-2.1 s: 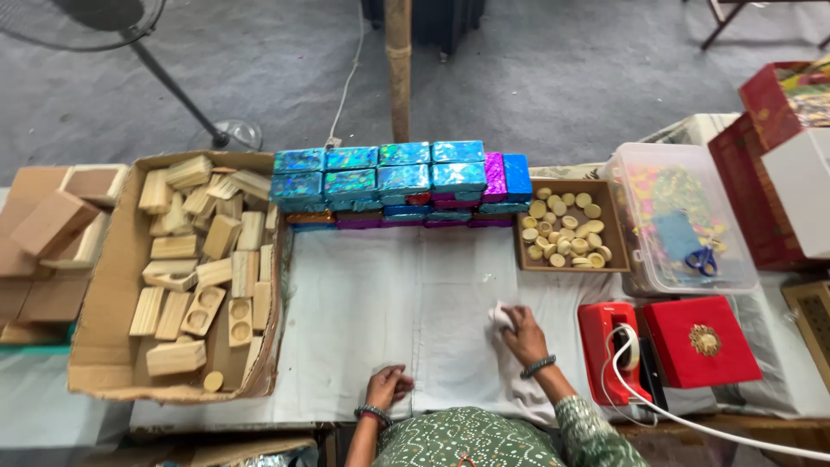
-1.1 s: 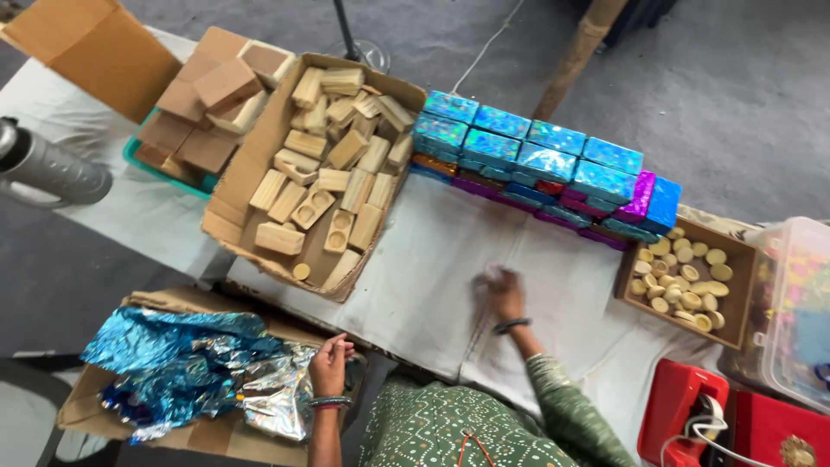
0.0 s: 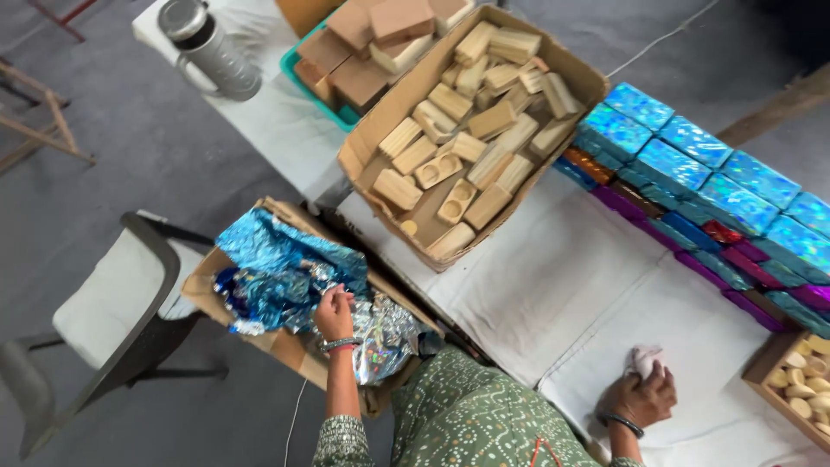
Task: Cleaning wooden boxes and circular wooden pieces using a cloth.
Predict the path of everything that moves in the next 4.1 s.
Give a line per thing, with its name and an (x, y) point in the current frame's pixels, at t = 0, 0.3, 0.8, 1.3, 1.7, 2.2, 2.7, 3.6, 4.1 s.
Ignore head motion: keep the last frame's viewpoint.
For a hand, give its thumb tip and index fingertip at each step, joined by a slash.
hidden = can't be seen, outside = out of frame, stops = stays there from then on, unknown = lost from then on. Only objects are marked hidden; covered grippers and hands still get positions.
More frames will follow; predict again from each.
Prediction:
small pale pink cloth: (646, 361) (647, 366) (636, 368) (633, 369) (635, 371) (637, 370) (604, 326) (655, 390) (694, 391)
wooden box with swivel lid: (488, 206) (488, 206) (479, 215) (469, 200) (472, 194) (567, 302) (583, 310) (645, 386) (678, 367)
left hand: (341, 288)/(345, 285) (415, 238)/(419, 234) (478, 211)/(468, 195) (473, 209)/(452, 176) (467, 195)/(459, 179) (566, 293)/(562, 277) (577, 303)/(574, 296) (620, 400)/(640, 362) (603, 354)/(596, 347)
right hand: (637, 371)/(658, 361) (634, 373)/(658, 367) (622, 377)/(648, 367) (620, 379)/(646, 368) (621, 381)/(646, 370) (629, 375)/(650, 367) (591, 358)/(601, 336) (623, 404)/(648, 360) (653, 382)/(695, 372)

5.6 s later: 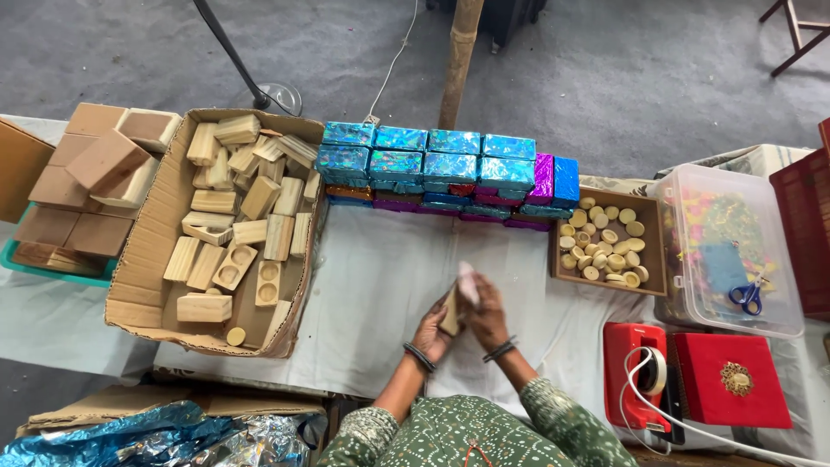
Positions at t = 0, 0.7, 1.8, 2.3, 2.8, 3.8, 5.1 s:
small pale pink cloth: (467, 284) (479, 273) (483, 312) (481, 304) (454, 292) (454, 302) (450, 295)
wooden box with swivel lid: (451, 310) (457, 311) (458, 293) (432, 291) (437, 285) (445, 283) (427, 277)
left hand: (445, 304)/(453, 290) (454, 306)/(459, 296) (443, 315)/(442, 309) (410, 276)/(447, 279) (437, 292)/(447, 276) (442, 285)/(450, 274) (419, 273)/(437, 279)
right hand: (462, 297)/(470, 275) (477, 279)/(480, 263) (470, 324)/(491, 297) (482, 325)/(482, 298) (457, 313)/(446, 290) (465, 309)/(453, 293) (467, 307)/(455, 297)

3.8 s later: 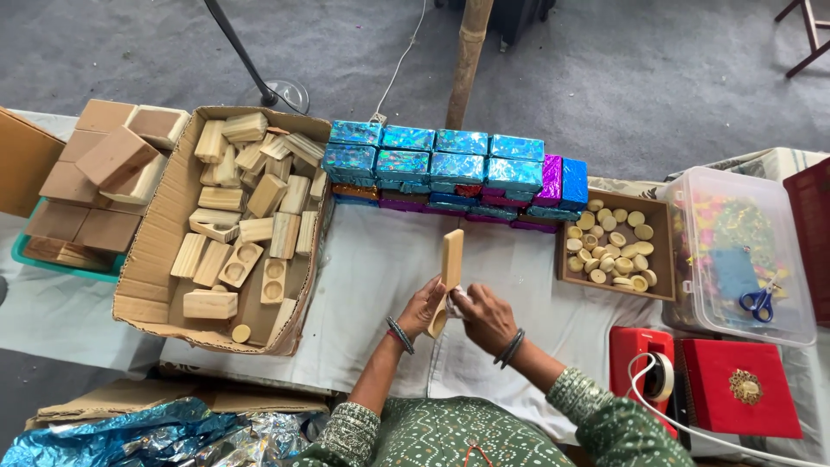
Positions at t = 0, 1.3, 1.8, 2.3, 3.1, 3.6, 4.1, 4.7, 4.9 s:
small pale pink cloth: (455, 302) (452, 294) (445, 318) (444, 318) (470, 298) (457, 311) (486, 275) (487, 296) (480, 305)
wooden box with swivel lid: (446, 283) (428, 276) (448, 279) (437, 271) (426, 283) (427, 276) (463, 298) (450, 280) (448, 280)
left hand: (444, 284)/(451, 273) (420, 272)/(438, 278) (438, 279)/(438, 257) (424, 274)/(441, 273) (418, 273)/(443, 272) (431, 288)/(433, 273) (457, 309)/(467, 299) (453, 298)/(451, 279) (448, 292)/(451, 273)
right hand: (466, 309)/(455, 293) (468, 307)/(456, 297) (444, 330)/(439, 308) (443, 328)/(434, 313) (473, 307)/(475, 286) (458, 328)/(454, 308) (491, 278)/(482, 269) (467, 312)/(482, 293) (453, 324)/(476, 293)

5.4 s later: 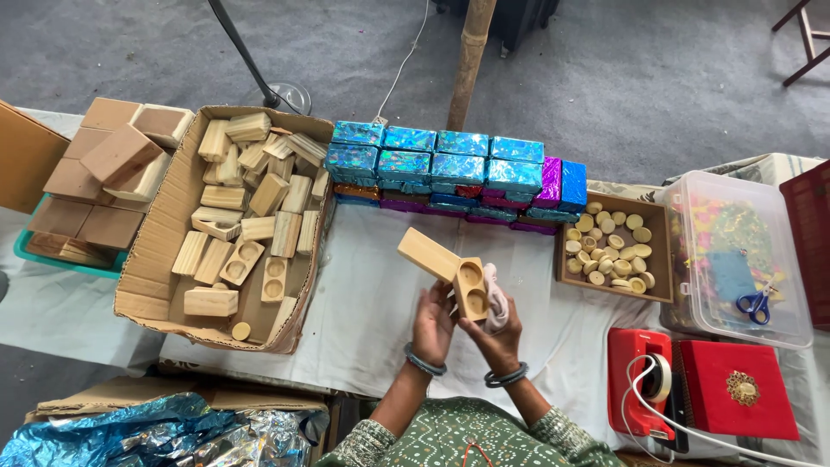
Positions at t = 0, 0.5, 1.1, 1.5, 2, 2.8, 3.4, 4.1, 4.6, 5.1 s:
small pale pink cloth: (494, 297) (509, 291) (496, 285) (488, 280) (476, 303) (476, 298) (506, 294) (498, 276) (497, 299) (500, 285)
wooden box with swivel lid: (459, 276) (453, 306) (461, 295) (453, 306) (457, 294) (461, 289) (451, 297) (458, 320) (451, 305) (472, 310)
left hand: (420, 290)/(447, 274) (441, 284)/(460, 283) (437, 285)/(445, 273) (444, 292)/(438, 276) (453, 296)/(450, 272) (456, 296)/(450, 278) (428, 281)/(428, 270) (458, 307)/(447, 262) (442, 287)/(433, 262) (448, 286)/(466, 290)
right hand: (460, 319)/(490, 285) (494, 309)/(505, 278) (461, 339)/(457, 324) (495, 302)/(487, 279) (475, 304)/(473, 282) (478, 318)/(477, 287) (507, 298)/(512, 284) (490, 283)/(489, 272) (489, 298)/(488, 288) (496, 282)/(493, 279)

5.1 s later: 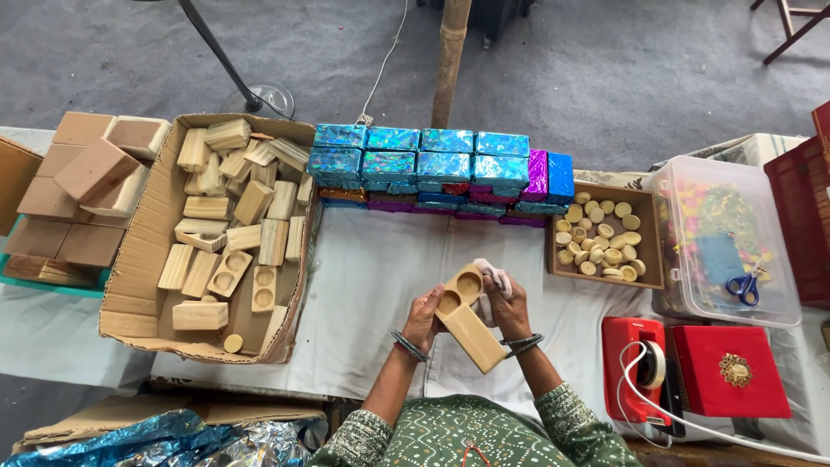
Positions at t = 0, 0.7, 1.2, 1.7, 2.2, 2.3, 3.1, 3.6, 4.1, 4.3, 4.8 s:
small pale pink cloth: (492, 282) (470, 312) (490, 305) (480, 291) (461, 309) (463, 311) (497, 298) (471, 321) (459, 314) (476, 327) (453, 304)
wooden box with swivel lid: (464, 309) (448, 273) (458, 287) (453, 279) (449, 285) (451, 287) (446, 280) (449, 284) (456, 291) (449, 287) (452, 307)
left hand: (439, 285)/(457, 289) (432, 286)/(439, 286) (425, 290)/(440, 280) (443, 294)/(447, 281) (439, 288)/(443, 288) (440, 291)/(445, 294) (431, 292)/(438, 283) (442, 310)/(441, 292) (443, 299)/(444, 296) (436, 294)/(438, 294) (446, 309)/(449, 310)
right hand: (487, 278)/(484, 276) (472, 312)/(472, 296) (477, 295)/(477, 290) (484, 300)/(490, 285) (474, 318)/(458, 305) (472, 315)/(463, 305) (495, 291)/(502, 273) (468, 304)/(461, 299) (468, 320)/(462, 309) (469, 314)/(464, 308) (463, 319)/(455, 300)

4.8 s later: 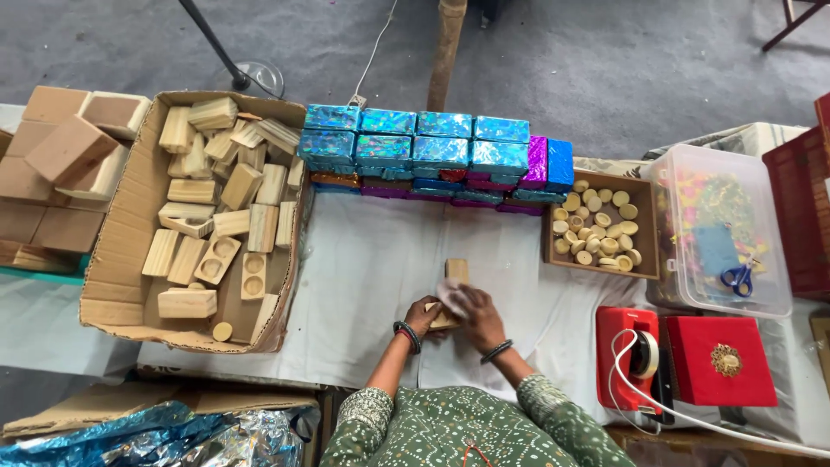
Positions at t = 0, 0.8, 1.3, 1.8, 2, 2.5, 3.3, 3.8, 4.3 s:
small pale pink cloth: (450, 297) (450, 296) (439, 273) (468, 274) (475, 299) (472, 279) (507, 284) (498, 278) (517, 275)
wooden box with swivel lid: (449, 300) (448, 300) (444, 314) (452, 303) (453, 300) (464, 317) (486, 334) (467, 306) (474, 307)
left hand: (443, 302)/(445, 303) (442, 304)/(444, 305) (441, 305)/(440, 306) (441, 303)/(440, 306) (441, 301)/(441, 303) (450, 310)/(458, 313) (473, 324)/(475, 327) (456, 302)/(454, 300) (453, 301)/(451, 300)
right hand: (460, 313)/(452, 294) (452, 312)/(444, 295) (437, 270)/(436, 262) (470, 275)/(468, 265) (475, 305)/(471, 290) (475, 277)/(480, 260) (506, 280)/(509, 279) (502, 284)/(505, 265) (514, 265)/(516, 264)

